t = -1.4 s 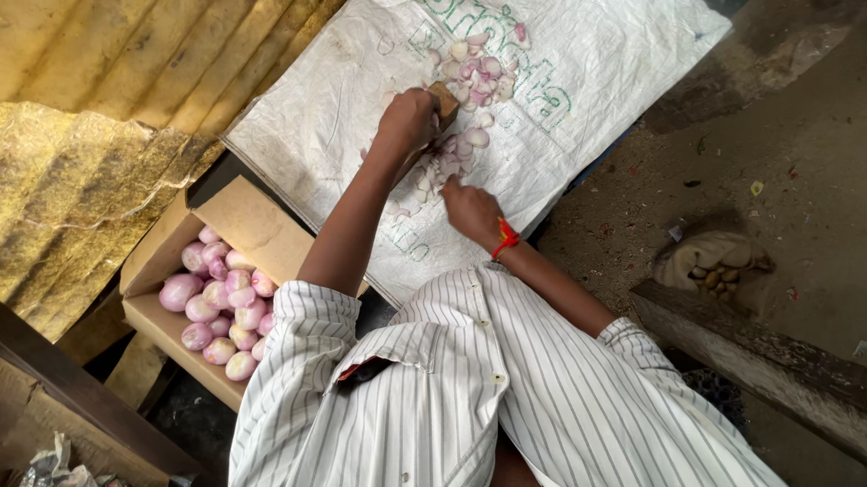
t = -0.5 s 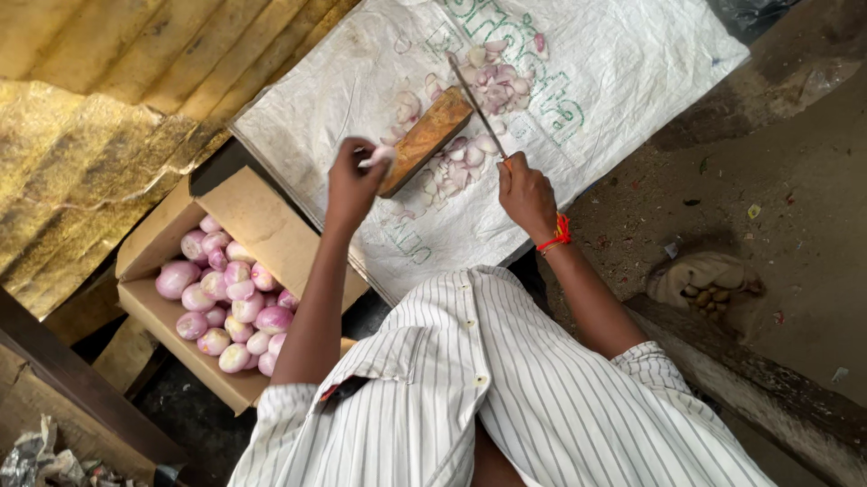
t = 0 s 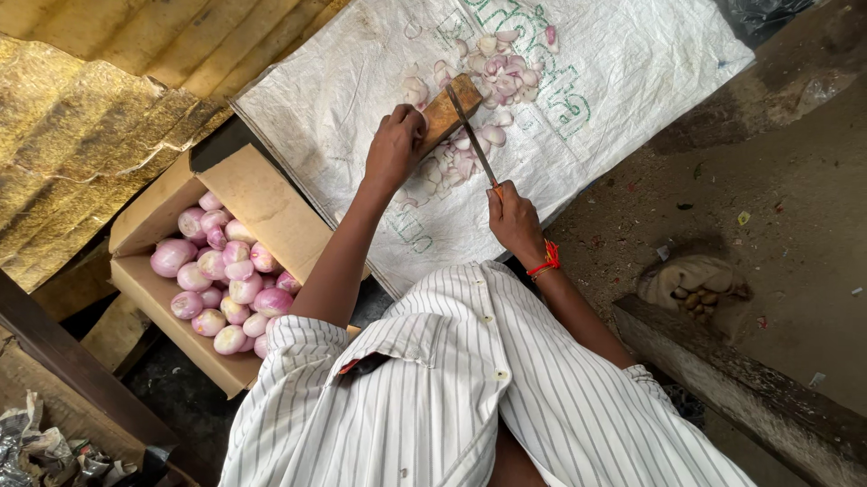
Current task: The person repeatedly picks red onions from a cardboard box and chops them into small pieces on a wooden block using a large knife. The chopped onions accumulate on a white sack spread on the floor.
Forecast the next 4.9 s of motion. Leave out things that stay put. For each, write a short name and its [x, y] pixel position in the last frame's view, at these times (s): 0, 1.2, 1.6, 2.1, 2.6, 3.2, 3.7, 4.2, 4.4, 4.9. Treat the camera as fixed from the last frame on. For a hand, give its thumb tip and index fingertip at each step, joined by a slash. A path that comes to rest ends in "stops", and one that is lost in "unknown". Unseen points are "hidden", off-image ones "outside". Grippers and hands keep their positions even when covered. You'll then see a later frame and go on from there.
long knife with orange handle: [475, 145] [459, 157] [461, 157] [463, 159] [461, 159] [462, 155] [454, 155] stops
right hand: [489, 192]/[498, 199] [471, 185]/[485, 192] [473, 187]/[488, 191] [472, 183]/[487, 185] [471, 182]/[487, 183] [470, 180]/[486, 180] stops

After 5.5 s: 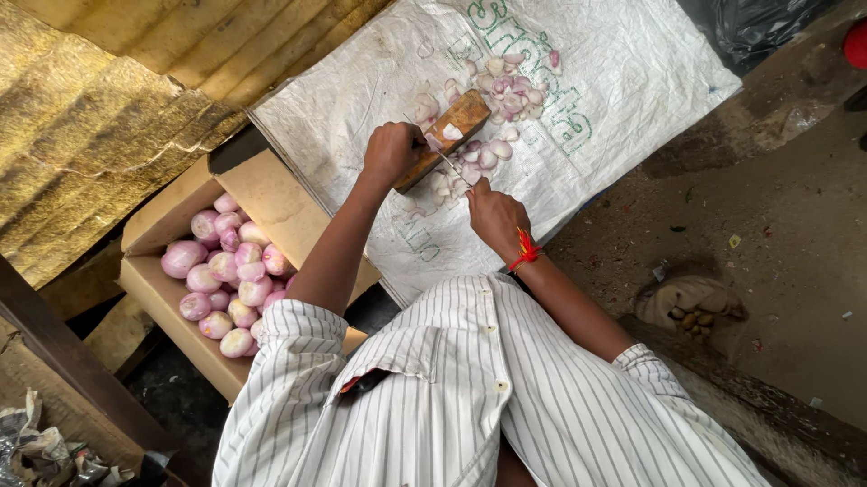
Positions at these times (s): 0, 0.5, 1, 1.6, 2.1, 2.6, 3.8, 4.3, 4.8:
long knife with orange handle: [457, 169] [457, 170] [456, 169] [458, 174] [451, 169] [428, 170] [424, 170] [440, 173] [460, 170]
partly cut peeled red onion: [429, 141] [430, 138] [430, 137] [428, 135] [430, 134] [395, 157] hidden hidden hidden
small peeled pink onion: [194, 306] [194, 306] [194, 306] [194, 306] [194, 306] [194, 306] hidden hidden [278, 241]
left hand: [420, 146]/[421, 140] [419, 147]/[420, 142] [418, 146]/[419, 142] [416, 147]/[417, 143] [418, 147]/[418, 142] [346, 198]/[347, 189] [185, 306]/[160, 279] [120, 300]/[160, 299] [277, 244]/[270, 237]
right hand: [468, 192]/[483, 193] [467, 195]/[483, 196] [467, 196]/[484, 196] [469, 202]/[484, 204] [461, 195]/[475, 197] [454, 200]/[467, 195] [449, 213]/[460, 215] [461, 218]/[469, 222] [477, 215]/[484, 219]

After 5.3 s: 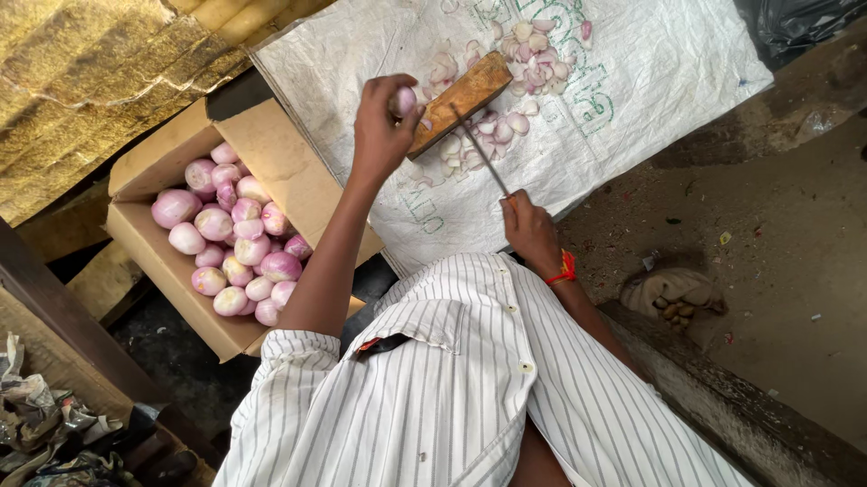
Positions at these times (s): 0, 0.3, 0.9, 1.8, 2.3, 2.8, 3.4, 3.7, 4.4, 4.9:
long knife with orange handle: [485, 160] [442, 167] [533, 151] [558, 150] [508, 135] [461, 120] [466, 137] [463, 130] [459, 130] [465, 133]
small peeled pink onion: [401, 101] [378, 101] [497, 159] [520, 197] [436, 108] [428, 104] [437, 104] stops
left hand: [421, 105]/[412, 79] [382, 119]/[373, 87] [462, 164]/[476, 124] [523, 208]/[521, 184] [441, 124]/[437, 95] [430, 110]/[427, 90] [430, 98]/[430, 97] stops
right hand: [502, 202]/[509, 207] [463, 196]/[476, 198] [520, 202]/[510, 216] [544, 195]/[537, 208] [508, 186]/[509, 193] [477, 171]/[486, 173] [474, 169]/[487, 171] [469, 160]/[483, 164] stops

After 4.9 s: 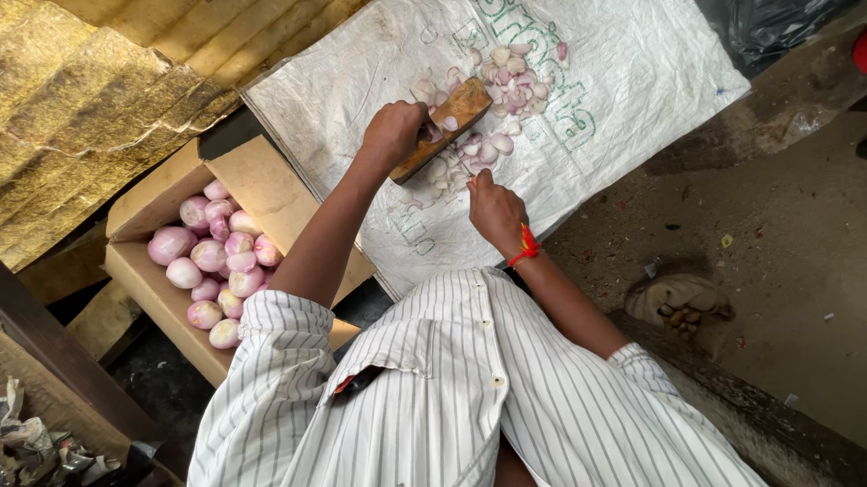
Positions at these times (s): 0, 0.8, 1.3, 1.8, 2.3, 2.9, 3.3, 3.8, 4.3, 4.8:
long knife with orange handle: [459, 158] [456, 159] [454, 159] [449, 151] [450, 154] [454, 161] [447, 157] [464, 137] [467, 147] [468, 160]
left hand: [423, 131]/[419, 128] [423, 132]/[420, 129] [421, 133]/[420, 131] [424, 134]/[419, 131] [422, 135]/[420, 132] [422, 133]/[416, 129] [418, 131]/[416, 128] [441, 133]/[435, 122] [438, 136]/[431, 120] [437, 127]/[433, 125]
right hand: [466, 184]/[480, 188] [467, 187]/[481, 190] [466, 187]/[481, 191] [461, 184]/[475, 185] [464, 188]/[478, 191] [472, 203]/[485, 206] [457, 187]/[470, 188] [476, 182]/[486, 187] [480, 193]/[492, 195] [479, 193]/[493, 197]

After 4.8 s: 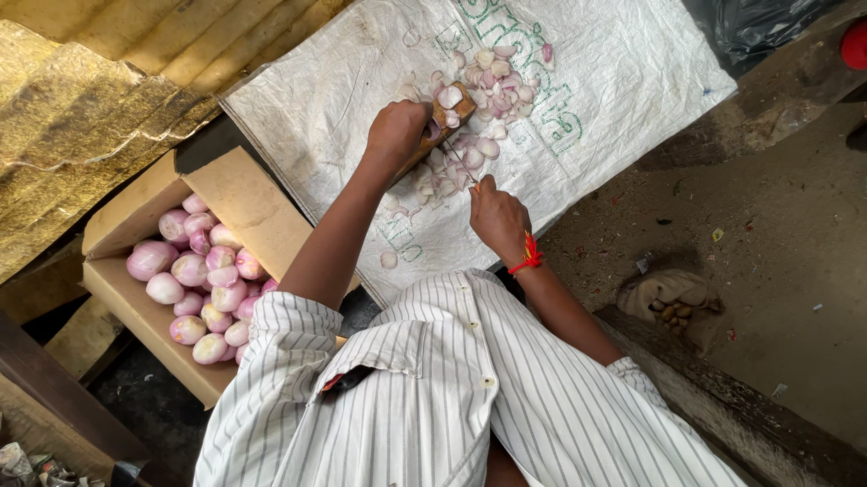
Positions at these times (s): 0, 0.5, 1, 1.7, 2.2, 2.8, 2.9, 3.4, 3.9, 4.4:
long knife with orange handle: [458, 157] [456, 153] [457, 148] [453, 146] [452, 148] [449, 149] [445, 143] [447, 150] [448, 127] [464, 129]
left hand: [425, 124]/[421, 122] [419, 124]/[422, 119] [422, 126]/[424, 122] [422, 126]/[423, 121] [420, 124]/[421, 120] [420, 123]/[421, 119] [420, 123]/[420, 119] [420, 125]/[421, 120] [412, 130]/[417, 111] [248, 209]/[239, 193]
right hand: [470, 190]/[484, 193] [466, 182]/[480, 184] [463, 176]/[478, 178] [466, 176]/[480, 178] [466, 180]/[481, 182] [462, 181]/[476, 184] [458, 175]/[473, 178] [458, 180]/[471, 182] [458, 175]/[468, 178] [476, 169]/[486, 171]

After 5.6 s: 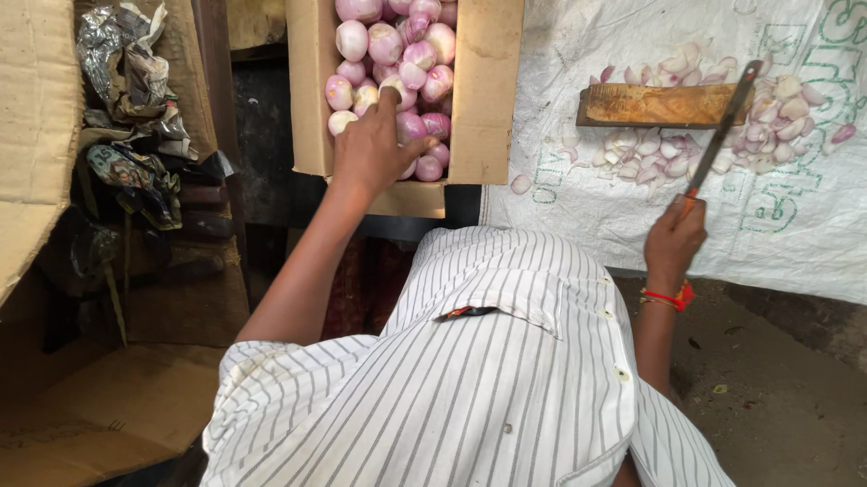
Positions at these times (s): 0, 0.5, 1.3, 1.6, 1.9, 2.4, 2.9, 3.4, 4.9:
long knife with orange handle: [717, 141] [698, 138] [708, 172] [722, 193] [722, 192] [702, 166] [687, 155] [670, 140] [685, 153]
large peeled purple onion: [410, 129] [416, 134] [512, 179] [620, 143] [681, 128] [677, 115] [678, 113] [679, 114] [671, 113]
left hand: [429, 150]/[397, 98] [430, 152]/[419, 112] [534, 112]/[558, 155] [642, 172]/[647, 127] [665, 154]/[716, 107] [671, 131]/[697, 91] [674, 119]/[690, 97] [672, 116]/[681, 98] [672, 107]/[683, 104]
right hand: [680, 196]/[676, 207] [663, 197]/[656, 211] [675, 225]/[665, 234] [678, 239]/[662, 249] [678, 240]/[665, 250] [668, 217]/[664, 227] [664, 204]/[664, 215] [653, 176]/[656, 190] [664, 197]/[667, 212]

